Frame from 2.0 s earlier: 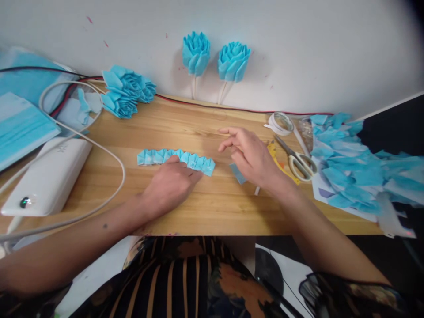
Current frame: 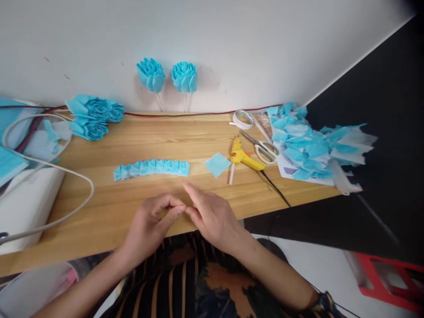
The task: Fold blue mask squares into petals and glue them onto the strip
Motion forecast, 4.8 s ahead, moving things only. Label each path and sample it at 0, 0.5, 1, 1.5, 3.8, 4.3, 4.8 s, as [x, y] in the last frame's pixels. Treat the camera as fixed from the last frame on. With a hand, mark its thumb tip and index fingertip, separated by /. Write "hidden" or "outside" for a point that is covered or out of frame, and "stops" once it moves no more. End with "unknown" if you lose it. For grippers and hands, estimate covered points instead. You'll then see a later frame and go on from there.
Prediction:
left hand: [184, 206]/[184, 215] [179, 214]/[184, 216] [179, 197]/[181, 206] [180, 203]/[180, 208] [101, 282]/[107, 265] unknown
right hand: [189, 209]/[185, 178] [188, 216]/[184, 187] [185, 198]/[186, 171] [180, 203]/[178, 175] [122, 239]/[112, 237] [132, 294]/[112, 289] [228, 159]/[222, 162]

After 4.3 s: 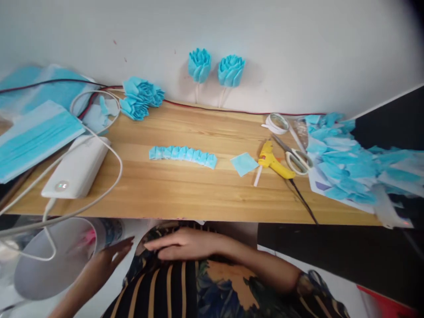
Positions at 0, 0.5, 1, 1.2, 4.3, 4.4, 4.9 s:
right hand: [155, 261]/[138, 251] [264, 159]/[256, 161] [232, 140]/[234, 146] [227, 141]/[224, 153] unknown

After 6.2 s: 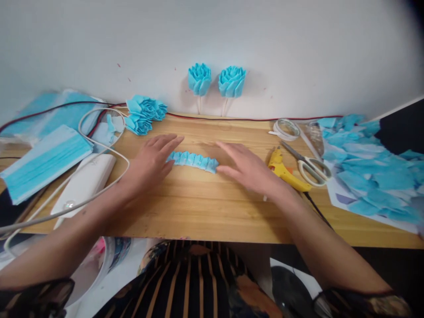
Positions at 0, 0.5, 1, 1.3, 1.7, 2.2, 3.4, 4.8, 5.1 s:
blue and white mask square: [252, 175] [252, 175] [252, 175] [252, 175] [247, 174] [230, 146] [224, 165] [219, 154] [220, 155]
left hand: [172, 158]/[183, 139] [219, 165]/[222, 172] [205, 150]/[208, 149] [211, 155]/[214, 157] [208, 151]/[212, 151] [218, 152]/[224, 159] [218, 154]/[219, 155] [216, 161]/[212, 168] [217, 162]/[212, 171]
right hand: [217, 167]/[212, 143] [239, 138]/[240, 152] [242, 150]/[250, 153] [257, 155]/[254, 159] [254, 165]/[251, 167] [240, 146]/[238, 133] [231, 159]/[227, 138] [233, 161]/[232, 160] [233, 159]/[232, 159]

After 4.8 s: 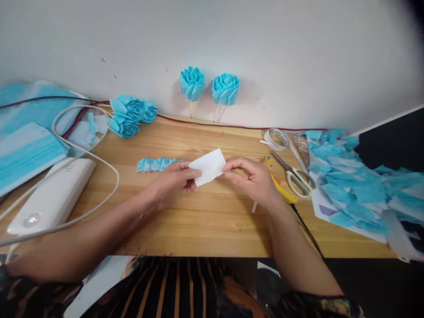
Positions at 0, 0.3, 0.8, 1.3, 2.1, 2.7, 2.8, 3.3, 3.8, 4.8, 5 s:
blue and white mask square: [208, 167] [209, 168] [210, 165] [209, 165] [214, 162] [204, 160] stops
left hand: [204, 173]/[200, 179] [205, 174]/[200, 183] [214, 181]/[213, 168] [207, 177]/[208, 171] [214, 174]/[213, 175] [205, 166]/[199, 176] [206, 167]/[199, 177] stops
right hand: [222, 174]/[221, 172] [223, 171]/[222, 171] [222, 170]/[222, 169] [223, 170]/[223, 143] [219, 168]/[219, 144] [227, 171]/[219, 156] [221, 173]/[212, 165] [214, 175]/[211, 176] [214, 175]/[210, 177] [214, 173]/[209, 175] [214, 172]/[214, 172]

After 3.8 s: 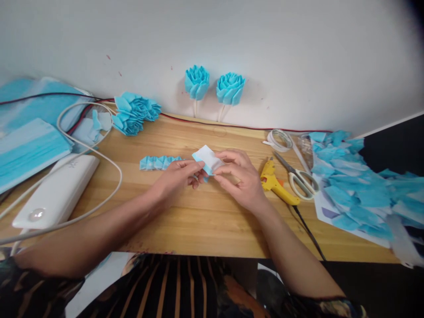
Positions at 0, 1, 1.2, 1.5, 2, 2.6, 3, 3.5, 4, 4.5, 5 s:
blue and white mask square: [207, 160] [206, 159] [206, 158] [207, 160] [209, 160] [215, 162] [218, 178] [216, 178] [211, 181] stops
left hand: [208, 164]/[205, 175] [207, 165]/[203, 176] [209, 166]/[204, 178] [210, 168]/[204, 180] [213, 171]/[207, 177] [211, 170]/[206, 175] [214, 178]/[208, 184] [211, 175]/[209, 185] [211, 172]/[207, 182] stops
right hand: [217, 174]/[214, 176] [217, 173]/[212, 174] [217, 171]/[217, 171] [216, 170]/[218, 170] [216, 169]/[215, 154] [214, 172]/[219, 144] [219, 167]/[212, 155] [216, 169]/[216, 171] [219, 172]/[214, 173] [222, 171]/[213, 174] [221, 173]/[212, 177]

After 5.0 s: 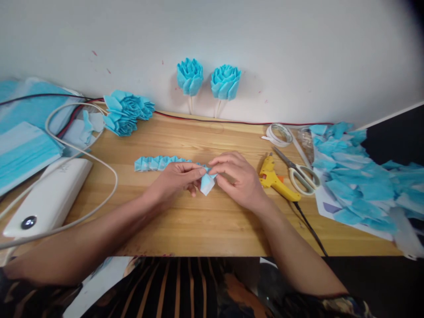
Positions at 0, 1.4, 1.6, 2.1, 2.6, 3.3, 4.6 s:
blue and white mask square: [207, 182] [204, 166] [204, 166] [205, 165] [206, 165] [209, 170] [201, 163]
left hand: [210, 171]/[205, 180] [202, 160]/[200, 169] [202, 160]/[202, 168] [201, 160]/[200, 168] [202, 161]/[200, 169] [207, 164]/[206, 174] [200, 159]/[194, 171]
right hand: [218, 172]/[209, 176] [207, 170]/[206, 172] [210, 168]/[209, 171] [212, 163]/[210, 167] [205, 170]/[210, 173] [209, 170]/[213, 177] [245, 160]/[239, 146]

